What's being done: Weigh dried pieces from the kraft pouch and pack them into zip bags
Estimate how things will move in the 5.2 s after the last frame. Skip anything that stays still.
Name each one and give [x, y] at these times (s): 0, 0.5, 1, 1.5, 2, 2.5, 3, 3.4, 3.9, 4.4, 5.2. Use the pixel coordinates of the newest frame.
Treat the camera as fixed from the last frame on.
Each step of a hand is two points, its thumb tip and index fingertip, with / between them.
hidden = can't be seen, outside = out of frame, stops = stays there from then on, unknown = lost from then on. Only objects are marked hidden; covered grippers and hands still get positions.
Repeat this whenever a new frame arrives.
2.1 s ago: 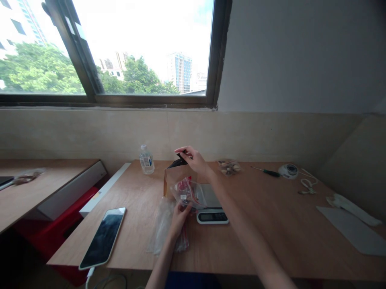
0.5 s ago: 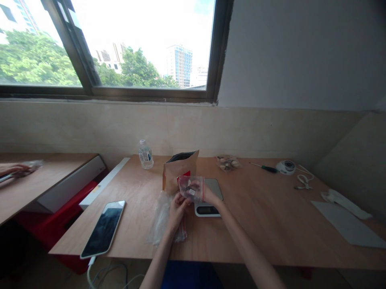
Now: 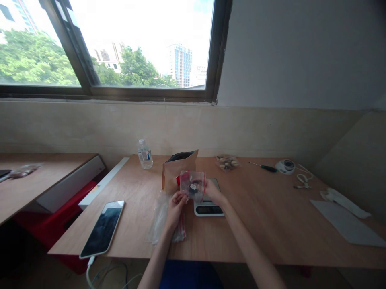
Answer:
clear zip bag with red seal: [192, 185] [191, 186] [191, 187] [191, 187] [196, 188] [191, 191] [192, 185] [190, 186] [192, 186] [209, 189] [194, 211]
dark curved dried slice: [195, 185] [206, 178] [182, 148] hidden hidden hidden hidden hidden hidden hidden hidden
small thin dried piece: hidden hidden hidden hidden [193, 193] [200, 195] [207, 171] [181, 152] hidden hidden hidden
left hand: [187, 197]/[187, 194] [186, 196]/[186, 194] [186, 196]/[186, 194] [186, 196]/[187, 195] [186, 197]/[186, 195] [185, 197]/[186, 196] [188, 198]/[188, 198] [186, 197]/[186, 199] [187, 198]/[187, 198] [197, 203]/[199, 196] [187, 194]/[188, 202]
right hand: [194, 185]/[192, 183] [205, 177]/[203, 174] [179, 150]/[178, 148] [183, 158]/[173, 157] [214, 187]/[211, 188] [193, 197]/[198, 188] [210, 170]/[208, 169] [184, 149]/[180, 149] [200, 167]/[201, 162] [221, 172]/[219, 175] [201, 189]/[198, 192]

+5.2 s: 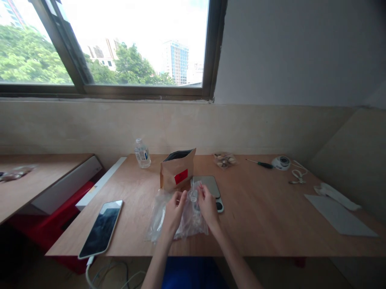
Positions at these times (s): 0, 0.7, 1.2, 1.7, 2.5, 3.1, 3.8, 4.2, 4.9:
clear zip bag with red seal: [192, 209] [172, 209] [169, 213] [169, 213] [169, 213] [169, 213] [169, 213] [169, 213] hidden
clear zip bag with red seal: [224, 161] [224, 161] [224, 161] [226, 160] [246, 234] [220, 216] [201, 210] [200, 202] [190, 189]
left hand: [185, 192]/[186, 200] [163, 194]/[160, 189] [178, 213]/[176, 200] [176, 211]/[176, 201] [231, 219]/[224, 226] [211, 207]/[212, 216] [196, 204]/[196, 210] [198, 201]/[198, 206] [196, 203]/[192, 195]
right hand: [199, 187]/[195, 189] [182, 188]/[180, 189] [220, 172]/[220, 170] [227, 169]/[227, 171] [249, 207]/[252, 207] [213, 215]/[210, 210] [198, 208]/[191, 204] [201, 199]/[195, 203] [201, 175]/[196, 175]

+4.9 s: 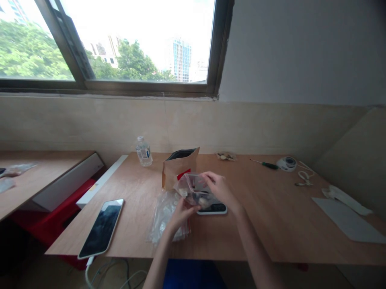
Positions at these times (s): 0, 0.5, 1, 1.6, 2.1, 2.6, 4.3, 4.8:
clear zip bag with red seal: [194, 191] [188, 189] [186, 194] [183, 192] [184, 189] [185, 190] [180, 192] [174, 197]
bunch of pale and dark dried slices: hidden hidden hidden [189, 180] [187, 143] [178, 149] hidden hidden
pale round and dark curved dried slices: hidden hidden hidden [192, 197] [192, 197] [192, 197] [191, 183] [190, 190]
left hand: [199, 205]/[195, 195] [193, 199]/[189, 192] [190, 201]/[191, 204] [186, 196]/[188, 198] [187, 195]/[188, 187] [187, 195]/[188, 187] [190, 198]/[190, 195] [182, 199]/[182, 194]
right hand: [205, 175]/[200, 176] [199, 182]/[191, 178] unknown

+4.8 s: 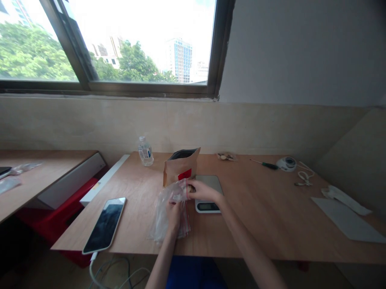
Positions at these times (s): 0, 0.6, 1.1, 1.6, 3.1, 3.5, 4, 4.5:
clear zip bag with red seal: [176, 195] [179, 189] [180, 189] [180, 189] [194, 181] [187, 194] [171, 209] [172, 214]
pale round and dark curved dried slices: [191, 189] [193, 142] hidden hidden hidden hidden hidden hidden
left hand: [183, 197]/[183, 193] [183, 194]/[184, 195] [183, 195]/[184, 195] [183, 195]/[185, 195] [193, 190]/[191, 185] [174, 182]/[177, 187] [160, 188]/[156, 185] [177, 197]/[176, 192]
right hand: [187, 196]/[179, 189] [193, 145]/[190, 136] [184, 154]/[178, 152] [188, 149]/[185, 150] [208, 186]/[205, 187] [202, 198]/[199, 199] [184, 205]/[183, 206] [225, 184]/[222, 182]

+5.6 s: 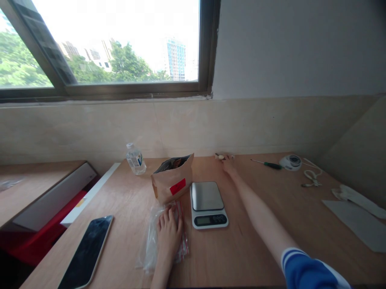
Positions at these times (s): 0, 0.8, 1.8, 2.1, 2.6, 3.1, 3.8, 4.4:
clear zip bag with red seal: hidden [238, 195] [197, 246] [190, 239] [190, 237] [198, 244] [204, 247] [195, 227]
left hand: [177, 217]/[174, 208] [198, 214]/[198, 202] [204, 228]/[205, 232] [199, 221]/[201, 229] [200, 217]/[201, 226] [199, 220]/[203, 228] [200, 232]/[199, 250] [199, 224]/[185, 201]

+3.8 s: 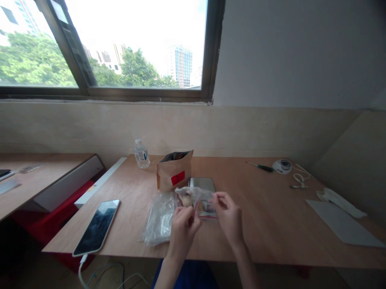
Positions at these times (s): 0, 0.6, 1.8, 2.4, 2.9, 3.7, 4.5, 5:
clear zip bag with red seal: [195, 203] [191, 195] [181, 191] stops
pale dried slice with dark edge: hidden hidden [195, 175] [173, 159] hidden hidden hidden hidden
tan dried slice: hidden hidden [189, 192] [186, 198] [186, 194] [195, 168] [181, 155] hidden
left hand: [194, 212]/[193, 225] [194, 207]/[184, 189] [178, 195]/[178, 189] [179, 194]/[177, 186] [175, 194]/[179, 188] [173, 193]/[179, 195] stops
right hand: [215, 196]/[214, 199] [208, 185]/[206, 184] [193, 177]/[194, 173] [173, 161]/[168, 156] [190, 189]/[184, 191] [192, 170]/[192, 168] [185, 154]/[178, 148] [172, 159]/[166, 149]

